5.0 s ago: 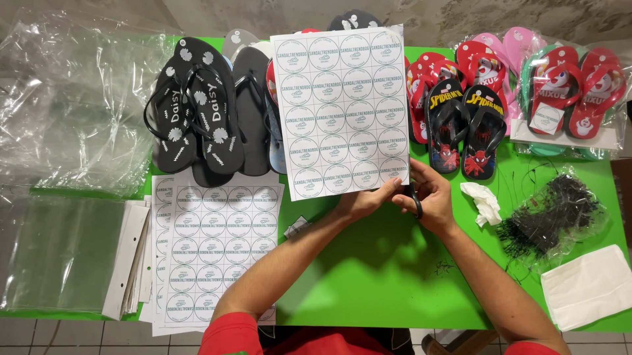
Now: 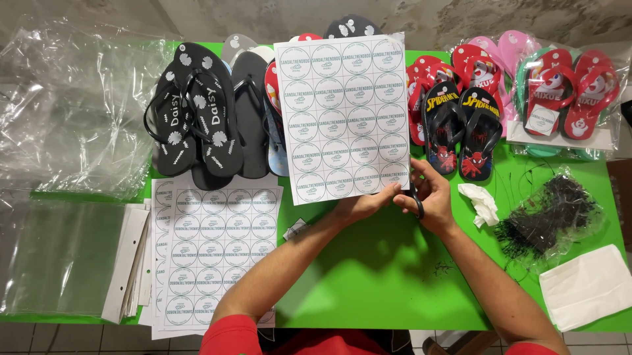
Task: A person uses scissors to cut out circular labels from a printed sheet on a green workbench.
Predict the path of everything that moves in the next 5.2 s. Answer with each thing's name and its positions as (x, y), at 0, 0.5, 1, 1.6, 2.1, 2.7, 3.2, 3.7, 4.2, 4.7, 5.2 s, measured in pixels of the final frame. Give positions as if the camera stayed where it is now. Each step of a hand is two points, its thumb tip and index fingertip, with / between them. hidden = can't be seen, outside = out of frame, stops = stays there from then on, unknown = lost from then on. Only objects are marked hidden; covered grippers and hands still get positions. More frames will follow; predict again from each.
left hand: (403, 176)/(395, 191) (403, 177)/(395, 191) (405, 178)/(395, 193) (403, 176)/(394, 194) (404, 178)/(394, 196) (402, 184)/(393, 202) (403, 183)/(392, 202) (403, 186)/(392, 204) stops

